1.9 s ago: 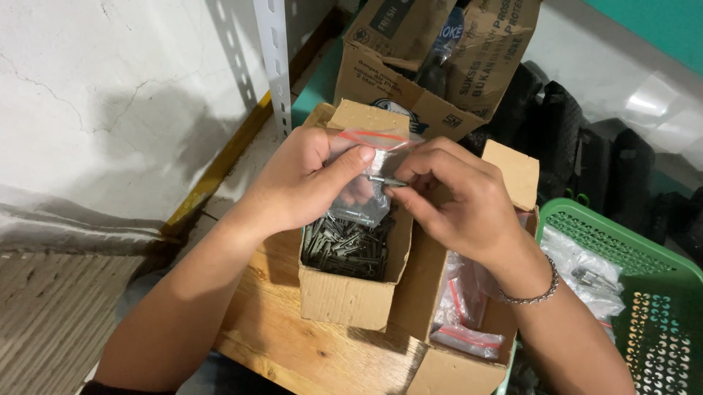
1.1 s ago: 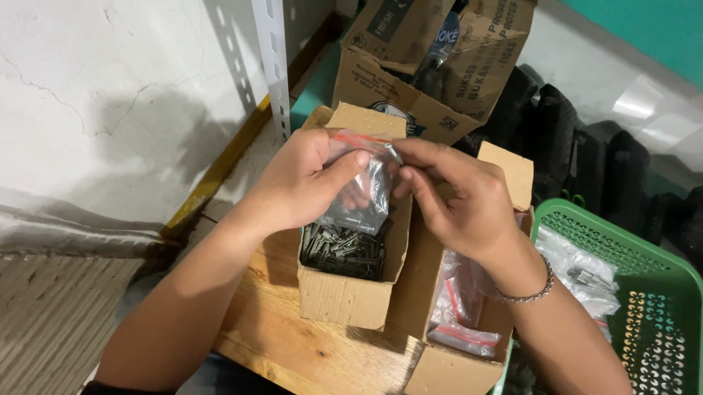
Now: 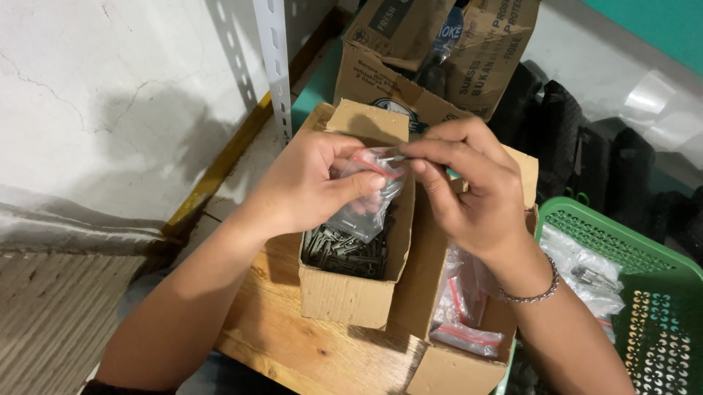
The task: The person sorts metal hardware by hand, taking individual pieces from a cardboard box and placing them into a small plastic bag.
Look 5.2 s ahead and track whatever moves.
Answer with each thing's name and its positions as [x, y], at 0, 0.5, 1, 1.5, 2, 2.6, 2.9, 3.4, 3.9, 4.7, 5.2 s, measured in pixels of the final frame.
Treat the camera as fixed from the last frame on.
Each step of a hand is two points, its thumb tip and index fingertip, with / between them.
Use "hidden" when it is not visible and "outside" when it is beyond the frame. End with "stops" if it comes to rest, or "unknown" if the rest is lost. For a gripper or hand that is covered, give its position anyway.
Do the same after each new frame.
small clear zip bag with red seal: [366, 193] [365, 203] [363, 196] [365, 202] [387, 176] [391, 171] [389, 172] [357, 118] [332, 108] stops
small bunch of silver nails: [400, 158] [389, 180] [378, 201] [376, 205] [375, 210] [374, 217] [373, 213] [355, 178] [333, 171] stops
left hand: [380, 187]/[382, 184] [387, 190]/[390, 189] [380, 163]/[397, 166] [372, 154]/[403, 150] [380, 231]/[401, 205] [374, 213]/[396, 205] [371, 235]/[400, 196] [364, 138]/[371, 156] [330, 127]/[345, 125] [328, 126]/[345, 127] [331, 128]/[347, 120]
right hand: [413, 164]/[407, 149] [401, 189]/[385, 170] [397, 195]/[389, 170] [398, 188]/[396, 180] [421, 159]/[431, 157] [426, 157]/[438, 148] [423, 152]/[438, 138] [406, 157]/[423, 139] [348, 251]/[322, 188] [358, 194]/[362, 189] [349, 192]/[372, 204]

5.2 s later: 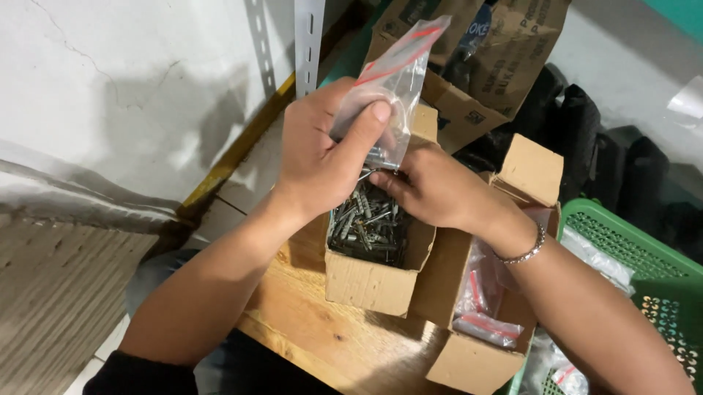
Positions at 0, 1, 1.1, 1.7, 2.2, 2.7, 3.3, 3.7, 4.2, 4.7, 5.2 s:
small clear zip bag with red seal: [384, 92] [388, 87] [384, 87] [403, 124] [390, 138] [395, 142] [396, 148] [400, 156] [399, 155] [394, 161] [401, 153]
small bunch of silver nails: [380, 159] [383, 153] [381, 151] [398, 176] [384, 189] [385, 195] [381, 202] [379, 202] [377, 201] [371, 205] [390, 197]
small bunch of silver nails: hidden [371, 179] [373, 170] [418, 164] [415, 159] [414, 162] [414, 164] [415, 168] [414, 165] [439, 152] [418, 162]
left hand: [387, 112]/[399, 106] [380, 106]/[397, 102] [378, 110]/[396, 109] [405, 147]/[408, 161] [396, 163]/[393, 178] [397, 153]/[401, 178] [401, 160]/[401, 185] [399, 158]/[387, 191] [396, 158]/[386, 185] [393, 172]/[384, 189] [400, 160]/[395, 178]
right hand: [382, 181]/[403, 195] [394, 186]/[377, 171] [394, 182]/[383, 173] [428, 177]/[426, 166] [429, 172]/[428, 158] [430, 168]/[431, 163] [426, 174]/[429, 165] [427, 177]/[435, 176] [427, 173]/[428, 169] [437, 162]/[443, 159] [428, 175]/[424, 167]

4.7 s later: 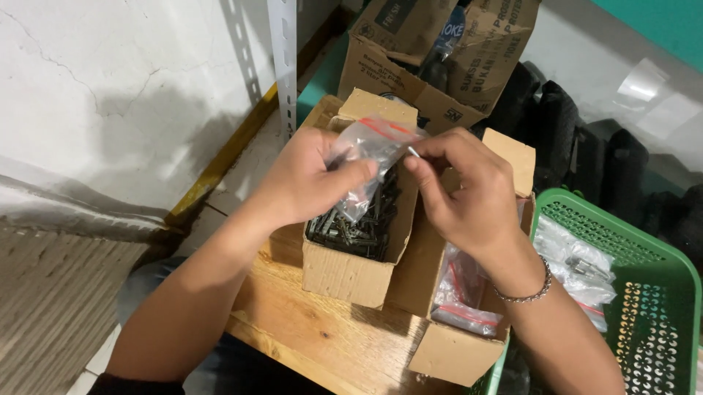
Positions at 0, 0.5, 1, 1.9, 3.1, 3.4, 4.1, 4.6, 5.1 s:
small clear zip bag with red seal: [370, 162] [376, 154] [370, 163] [353, 133] [366, 153] [359, 145] [362, 148] [367, 152] [370, 157]
small bunch of silver nails: [349, 207] [367, 199] [363, 200] [348, 179] [363, 204] [361, 199] [360, 199] [363, 201] [365, 203]
small bunch of silver nails: [413, 153] [393, 163] [385, 173] [361, 148] [387, 169] [390, 156] [389, 158] [390, 163] [391, 165]
left hand: [369, 173]/[362, 191] [375, 162]/[373, 179] [377, 168]/[366, 182] [351, 141]/[342, 163] [376, 168]/[383, 173] [371, 164]/[373, 180] [371, 157]/[377, 170] [375, 159]/[374, 182] [381, 165]/[378, 189]
right hand: [411, 162]/[416, 159] [404, 175]/[399, 167] [386, 184]/[386, 169] [348, 194]/[367, 190] [392, 178]/[389, 164] [412, 166]/[401, 145] [409, 164]/[404, 153] [406, 168]/[411, 165] [411, 164]/[412, 176]

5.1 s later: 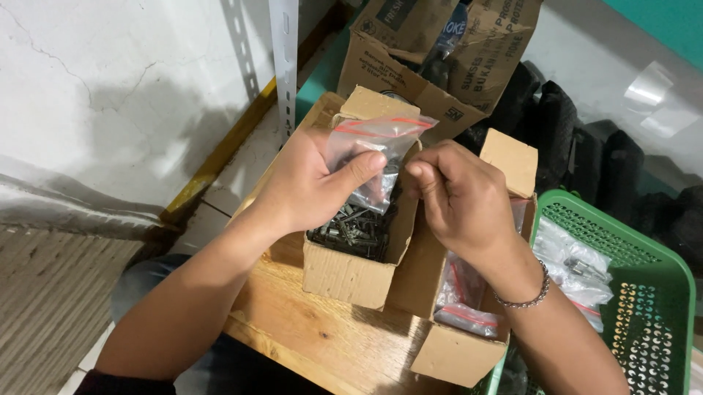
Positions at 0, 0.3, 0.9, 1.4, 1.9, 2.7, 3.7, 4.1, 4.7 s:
left hand: [384, 165]/[380, 189] [381, 167]/[381, 182] [379, 168]/[395, 144] [375, 162]/[389, 160] [377, 165]/[393, 143] [376, 164]/[389, 155] [382, 170]/[388, 170] [378, 164]/[390, 153] [367, 155]/[388, 147]
right hand: [414, 164]/[414, 176] [410, 168]/[410, 168] [406, 173]/[407, 172] [411, 169]/[410, 174] [407, 174]/[410, 168] [403, 175]/[411, 159] [407, 176]/[412, 181] [402, 180]/[410, 163] [412, 172]/[411, 170]

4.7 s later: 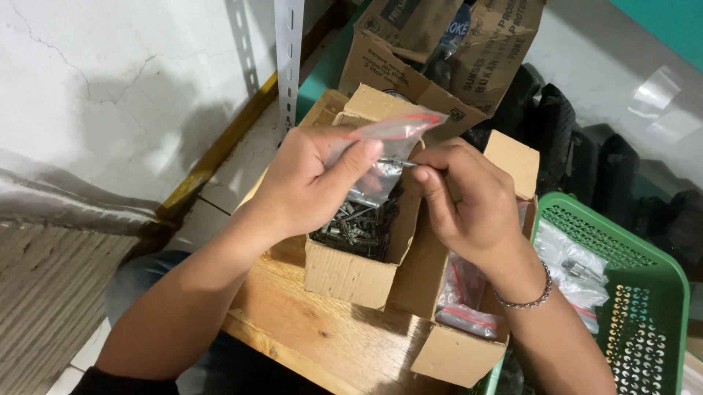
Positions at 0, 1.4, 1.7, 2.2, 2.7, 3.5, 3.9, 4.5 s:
small clear zip bag with red seal: [379, 156] [374, 169] [375, 157] [371, 158] [373, 165] stops
small bunch of silver nails: [365, 199] [361, 210] [363, 207] [366, 209] [363, 224] [362, 223] [364, 216] [365, 215]
small bunch of silver nails: [399, 162] [406, 168] [397, 161] [401, 169] [401, 173] [406, 175] [403, 168] [404, 169]
left hand: [375, 151]/[395, 144] [377, 162]/[378, 189] [377, 150]/[379, 183] [380, 162]/[383, 194] [377, 164]/[379, 191] [380, 173]/[375, 202] [381, 166]/[379, 193] [381, 166]/[387, 191]
right hand: [418, 170]/[419, 168] [407, 178]/[421, 170] [416, 170]/[422, 167] [410, 175]/[419, 170] [411, 177]/[430, 179] [416, 174]/[430, 168] [421, 172]/[420, 169] [412, 173]/[427, 173]

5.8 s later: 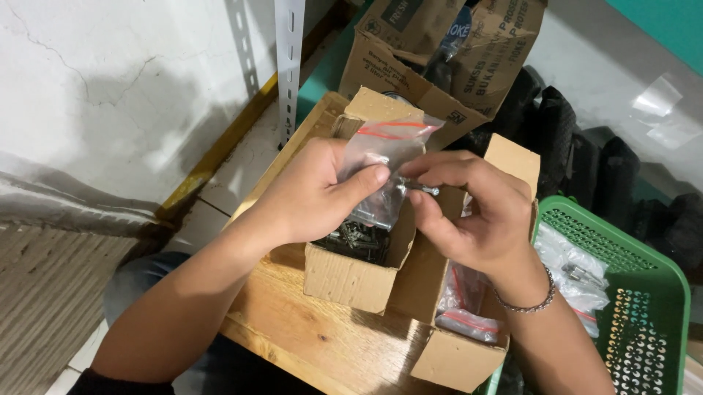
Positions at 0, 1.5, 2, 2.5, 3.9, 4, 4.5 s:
small clear zip bag with red seal: [379, 167] [376, 164] [373, 173] [371, 155] [373, 170] stops
small bunch of silver nails: [417, 187] [404, 167] [399, 166] [398, 172] [412, 182] [415, 186] [405, 172]
left hand: [380, 178]/[373, 198] [377, 159]/[386, 184] [381, 167]/[393, 172] [365, 145]/[390, 154] [373, 161]/[385, 178] [373, 160]/[377, 184] [374, 160]/[380, 183]
right hand: [411, 197]/[423, 183] [412, 176]/[421, 166] [415, 176]/[411, 162] [408, 181]/[410, 169] [419, 187]/[422, 174] [420, 187]/[426, 176] [412, 183]/[421, 171]

